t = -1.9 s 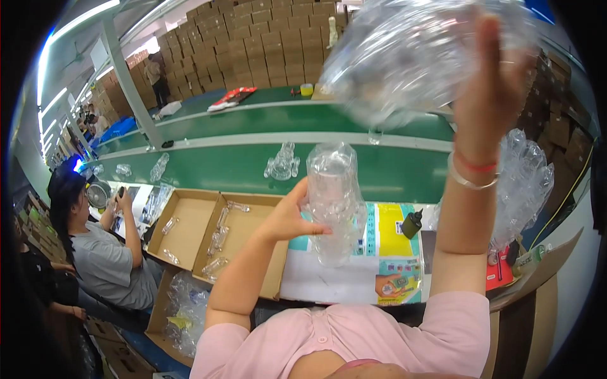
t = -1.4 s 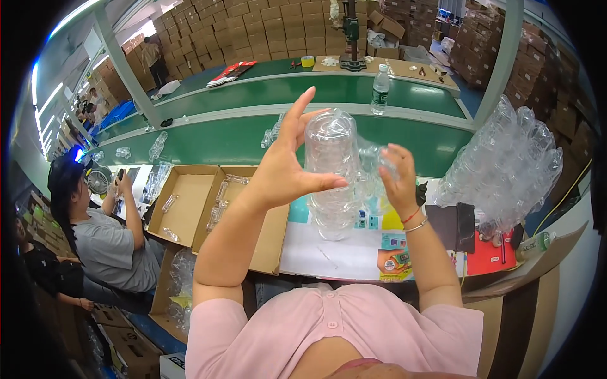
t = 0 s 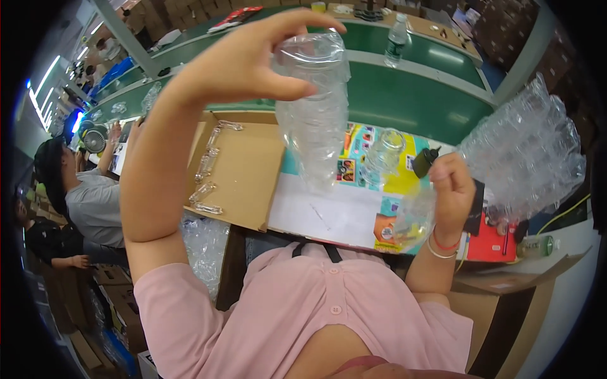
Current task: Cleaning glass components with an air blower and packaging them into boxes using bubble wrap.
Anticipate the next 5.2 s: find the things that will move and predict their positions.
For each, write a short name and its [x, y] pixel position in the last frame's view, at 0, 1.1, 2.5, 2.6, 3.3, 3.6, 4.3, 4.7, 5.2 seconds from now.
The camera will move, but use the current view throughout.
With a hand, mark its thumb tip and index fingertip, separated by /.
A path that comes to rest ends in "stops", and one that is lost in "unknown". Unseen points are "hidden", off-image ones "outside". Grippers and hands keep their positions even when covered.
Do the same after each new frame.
clear glass vessel: [313, 76] [307, 120] stops
clear glass vessel: hidden [315, 132] [315, 132] [315, 132] [313, 129] [299, 86] [363, 105] [360, 116] [346, 127]
clear plastic bag: [414, 216] [384, 206] hidden hidden hidden hidden hidden hidden hidden
clear plastic bag: [313, 85] [166, 111] [261, 164] [255, 161] [248, 165] [220, 132] [320, 122] [289, 139] [241, 168]
clear plastic bag: hidden [320, 141] [306, 140] [305, 139] [466, 166] [457, 170] hidden hidden hidden
clear plastic bag: hidden hidden hidden hidden [308, 182] [308, 182] [309, 161] [312, 160] [445, 243]
left hand: [307, 91]/[327, 35] outside [307, 118]/[315, 95] [306, 115]/[313, 92] [306, 144]/[329, 96] [289, 54]/[292, 7] [376, 101]/[374, 70] [360, 127]/[367, 98] [314, 100]/[306, 88]
right hand: [443, 166]/[440, 176] [377, 169]/[379, 155] [314, 117]/[316, 94] [317, 110]/[316, 95] [546, 157]/[532, 161] [531, 169]/[528, 165] [313, 169]/[330, 131] [328, 150]/[331, 138] [550, 205]/[529, 202]

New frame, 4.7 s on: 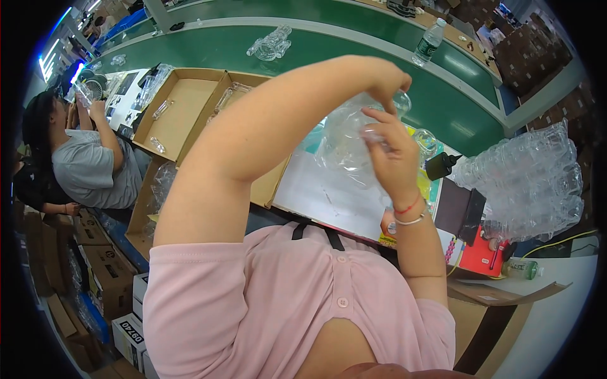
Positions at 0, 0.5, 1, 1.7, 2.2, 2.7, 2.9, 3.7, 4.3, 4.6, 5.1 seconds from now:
clear glass vessel: [394, 107] [378, 115] stops
clear plastic bag: [319, 114] [264, 136] [267, 173] [363, 214] [146, 187] hidden hidden hidden hidden hidden hidden
clear plastic bag: [349, 142] [460, 249] [425, 234] [390, 220] [146, 186] hidden hidden hidden hidden hidden hidden
black squeeze bottle with nozzle: [439, 166] [439, 166] [439, 166] [439, 166] [439, 166] [439, 166] [439, 166] [453, 166] [474, 187] [452, 194] [342, 204]
small clear glass tube: [157, 145] [157, 145] [157, 145] [157, 145] [157, 145] [157, 145] [157, 145] [157, 145] [167, 131] [194, 131] [268, 176]
left hand: [391, 118]/[402, 91] [367, 80]/[354, 66] [323, 140]/[349, 119] [355, 228]/[373, 151] [154, 196]/[142, 194] [228, 242]/[227, 238] [243, 233]/[244, 228] [181, 191]/[177, 178] [165, 137]/[161, 128] [187, 134]/[187, 125] [248, 195]/[248, 173]
right hand: [364, 135]/[369, 123] [552, 235]/[538, 228] [490, 211]/[457, 200] [466, 238]/[422, 220] [402, 218]/[398, 200] [482, 218]/[481, 209] [471, 200]/[476, 195] [442, 166]/[451, 161] [466, 181]/[470, 180] [444, 193]/[451, 176] [349, 226]/[362, 190]

